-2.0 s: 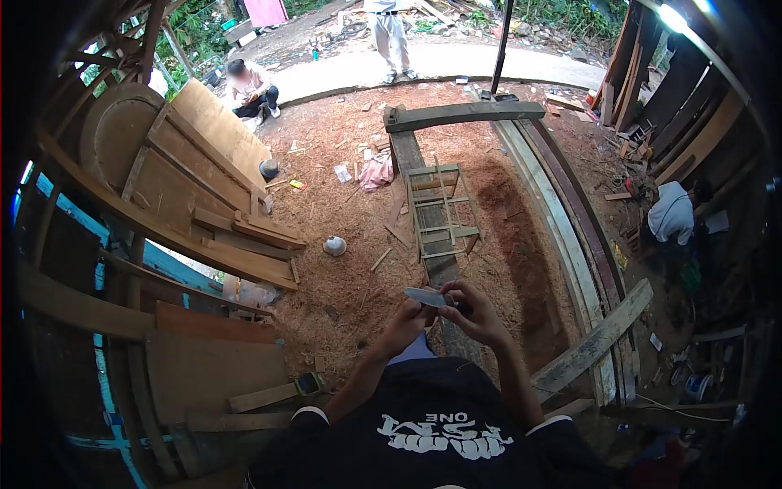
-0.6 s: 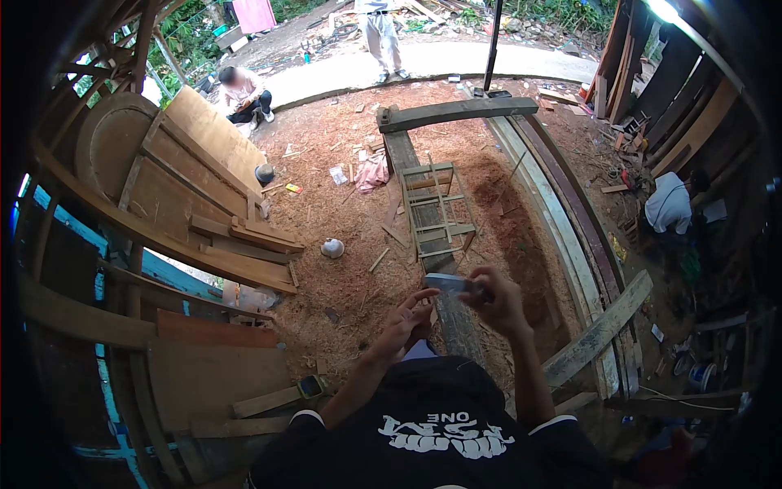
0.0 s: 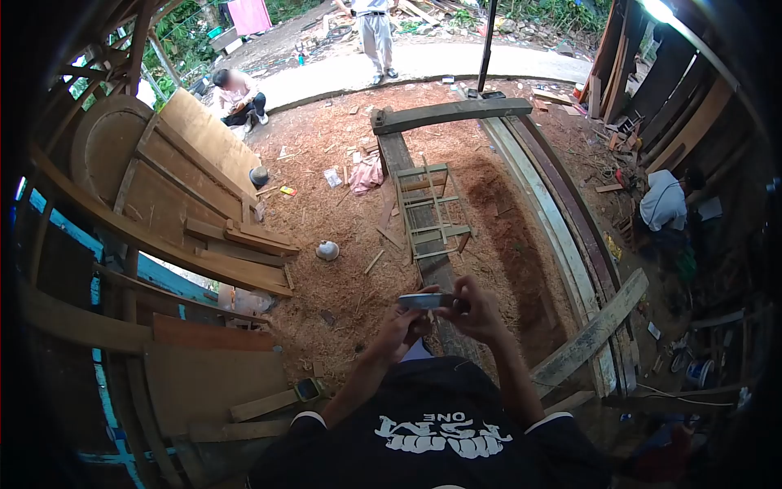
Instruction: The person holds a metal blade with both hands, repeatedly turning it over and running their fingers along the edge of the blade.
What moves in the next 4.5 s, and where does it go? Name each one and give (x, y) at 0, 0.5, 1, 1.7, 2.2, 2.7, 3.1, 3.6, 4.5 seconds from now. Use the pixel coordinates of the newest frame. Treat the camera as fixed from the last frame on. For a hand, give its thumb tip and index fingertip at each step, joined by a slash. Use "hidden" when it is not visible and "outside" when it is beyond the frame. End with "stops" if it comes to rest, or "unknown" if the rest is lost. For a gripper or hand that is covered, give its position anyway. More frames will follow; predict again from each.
knife with metal blade and dark handle: (429, 301) (443, 288) (444, 294) (514, 287) (476, 295) (490, 287) (522, 292) (486, 296) (482, 268)
long thin bamboo stick: (472, 229) (471, 227) (496, 239) (529, 255) (531, 254) (532, 254) (560, 271) (538, 244) (484, 241)
left hand: (423, 303)/(435, 289) (424, 301)/(432, 295) (430, 312)/(439, 302) (474, 314)/(485, 302) (463, 315)/(474, 303) (478, 310)/(488, 302) (507, 310)/(513, 308) (486, 301)/(495, 292) (452, 307)/(461, 290)
right hand: (435, 314)/(456, 293) (447, 302)/(471, 287) (448, 307)/(468, 286) (509, 299)/(529, 290) (486, 309)/(496, 292) (495, 302)/(503, 289) (521, 307)/(529, 295) (488, 312)/(508, 285) (483, 282)/(497, 263)

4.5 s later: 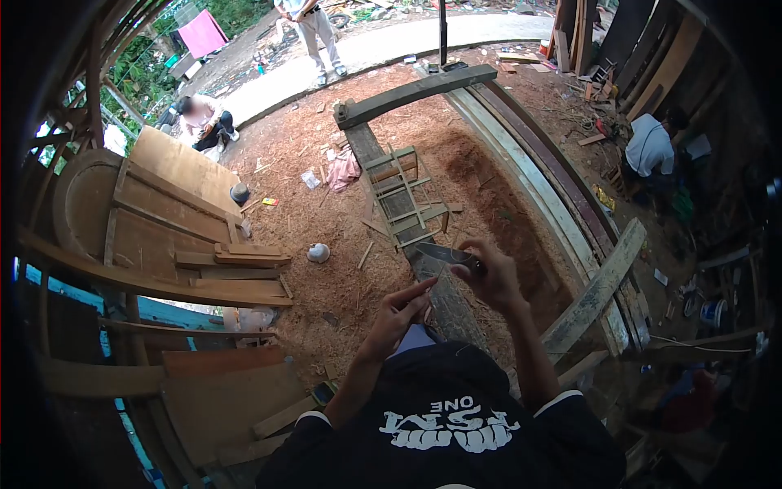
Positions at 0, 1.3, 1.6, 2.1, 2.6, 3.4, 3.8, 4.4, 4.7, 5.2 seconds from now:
knife with metal blade and dark handle: (448, 256) (405, 269) (399, 273) (447, 236) (405, 284) (436, 293) (479, 263) (489, 258) (467, 249) (459, 261)
long thin bamboo stick: (447, 226) (449, 215) (449, 216) (448, 218) (448, 225) (487, 237) (480, 231) (469, 222) (471, 236) (439, 237)
left hand: (424, 301)/(433, 282) (407, 292)/(414, 277) (394, 300)/(403, 285) (405, 293)/(414, 277) (408, 292)/(415, 299) (435, 296)/(440, 306) (441, 296)/(452, 291) (430, 287)/(436, 272) (425, 293)/(431, 278) (399, 292)/(407, 285)
right hand: (452, 271)/(465, 247) (418, 284)/(426, 270) (413, 283)/(421, 270) (448, 253)/(458, 240) (414, 298)/(418, 271) (446, 306)/(447, 277) (478, 273)/(485, 253) (468, 270)/(469, 261) (447, 261)/(451, 256) (446, 260)/(454, 263)

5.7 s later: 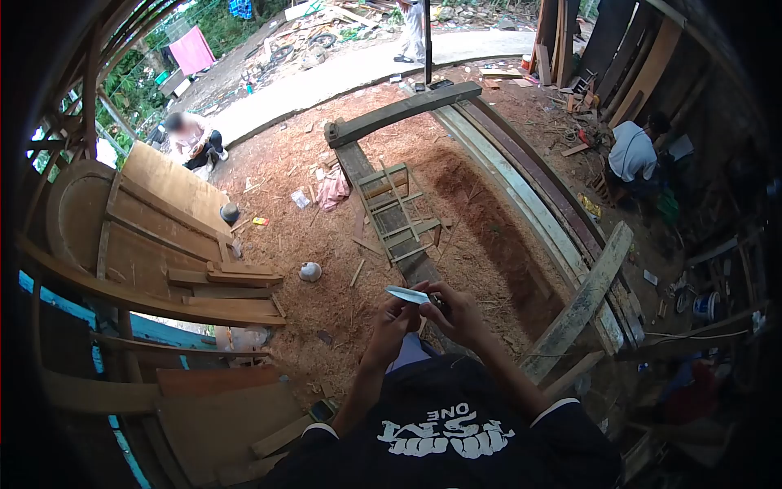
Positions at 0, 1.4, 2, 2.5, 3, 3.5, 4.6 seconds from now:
knife with metal blade and dark handle: (413, 296) (451, 288) (440, 288) (447, 289) (480, 268) (464, 275) (441, 291)
long thin bamboo stick: hidden hidden hidden hidden (484, 270) (482, 264) (464, 260)
left hand: (417, 301)/(425, 286) (436, 311)/(445, 297) (428, 314)/(434, 298) (433, 319)/(440, 303) (443, 323)/(450, 307) (452, 308)/(459, 298) (438, 307)/(443, 294)
right hand: (423, 307)/(429, 292) (456, 299)/(467, 288) (449, 299)/(460, 287) (456, 296)/(465, 288) (483, 283)/(484, 275) (472, 292)/(467, 281) (456, 300)/(462, 287)

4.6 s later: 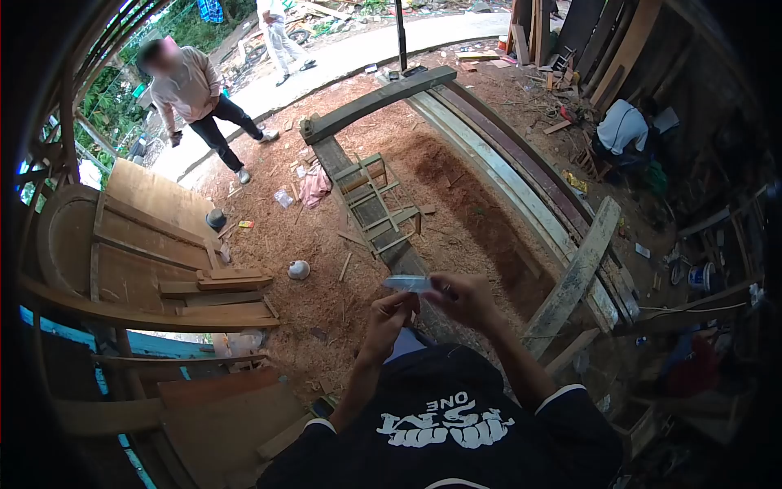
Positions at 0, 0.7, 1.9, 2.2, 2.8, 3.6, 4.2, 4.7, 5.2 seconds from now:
knife with metal blade and dark handle: (414, 284) (442, 256) (407, 262) (411, 263) (422, 264) (408, 283) (407, 285) (433, 261) (429, 275)
left hand: (413, 300)/(417, 286) (417, 299)/(423, 286) (392, 296)/(400, 292) (396, 298)/(403, 294) (404, 301)/(411, 296) (399, 299)/(407, 288) (406, 298)/(410, 280) (413, 290)/(421, 279) (420, 294)/(428, 280)
right hand: (430, 291)/(436, 278) (442, 278)/(454, 273) (406, 283)/(417, 276) (413, 275)/(425, 270) (424, 277)/(436, 273) (418, 285)/(431, 277) (415, 293)/(429, 285) (434, 272)/(447, 268) (436, 284)/(448, 276)

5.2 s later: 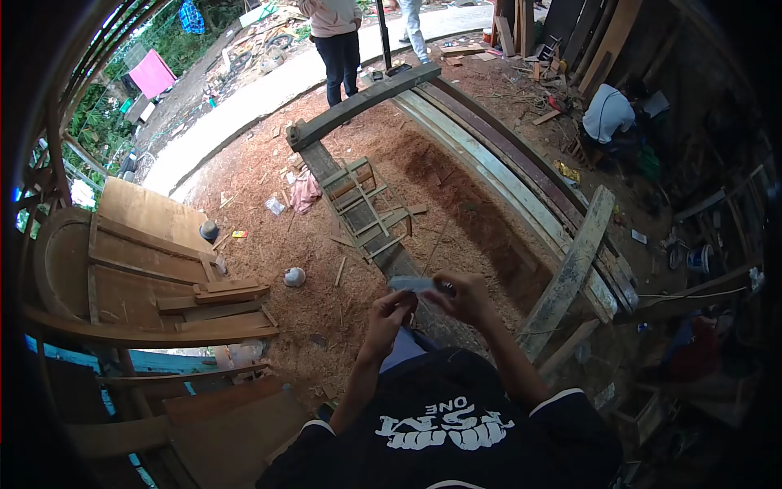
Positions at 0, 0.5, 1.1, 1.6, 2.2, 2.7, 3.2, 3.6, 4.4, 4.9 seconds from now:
knife with metal blade and dark handle: (418, 284) (418, 283) (420, 276) (421, 283) (422, 288) (422, 282) (435, 265) (420, 283) (473, 273) (451, 285)
long thin bamboo stick: (431, 257) (434, 252) (429, 249) (432, 250) (437, 255) (439, 258) (440, 248) (449, 251) (479, 262) (483, 249)
left hand: (410, 302)/(417, 288) (411, 302)/(417, 284) (407, 301)/(413, 284) (410, 297)/(418, 284) (417, 301)/(426, 291) (417, 300)/(426, 291) (419, 290)/(423, 278) (421, 293)/(425, 299) (444, 299)/(453, 293) (450, 290)/(456, 279)
right hand: (425, 292)/(438, 283) (424, 292)/(437, 285) (424, 288)/(439, 282) (427, 292)/(440, 285) (432, 293)/(446, 287) (433, 289)/(447, 282) (434, 277)/(449, 270) (424, 296)/(440, 287) (476, 284)/(486, 276) (458, 296)/(473, 285)

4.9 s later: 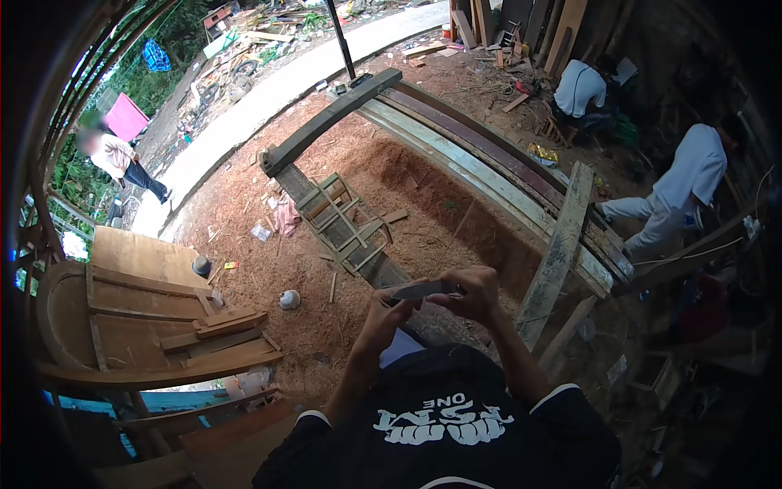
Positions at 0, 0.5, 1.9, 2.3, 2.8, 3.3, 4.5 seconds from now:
knife with metal blade and dark handle: (419, 290) (425, 272) (378, 299) (423, 277) (505, 229) (478, 263) (381, 319)
long thin bamboo stick: (446, 249) (433, 237) (385, 258) (406, 255) (433, 251) (459, 247) (407, 275)
left hand: (418, 294)/(425, 282) (410, 283)/(418, 268) (372, 307)/(379, 290) (407, 300)/(415, 286) (441, 295)/(449, 284) (437, 279)/(445, 272) (385, 322)/(393, 305)
right hand: (427, 299)/(442, 286) (423, 280)/(447, 271) (383, 310)/(398, 298) (423, 293)/(443, 283) (497, 245)/(512, 248) (477, 272)/(491, 273) (386, 330)/(397, 313)

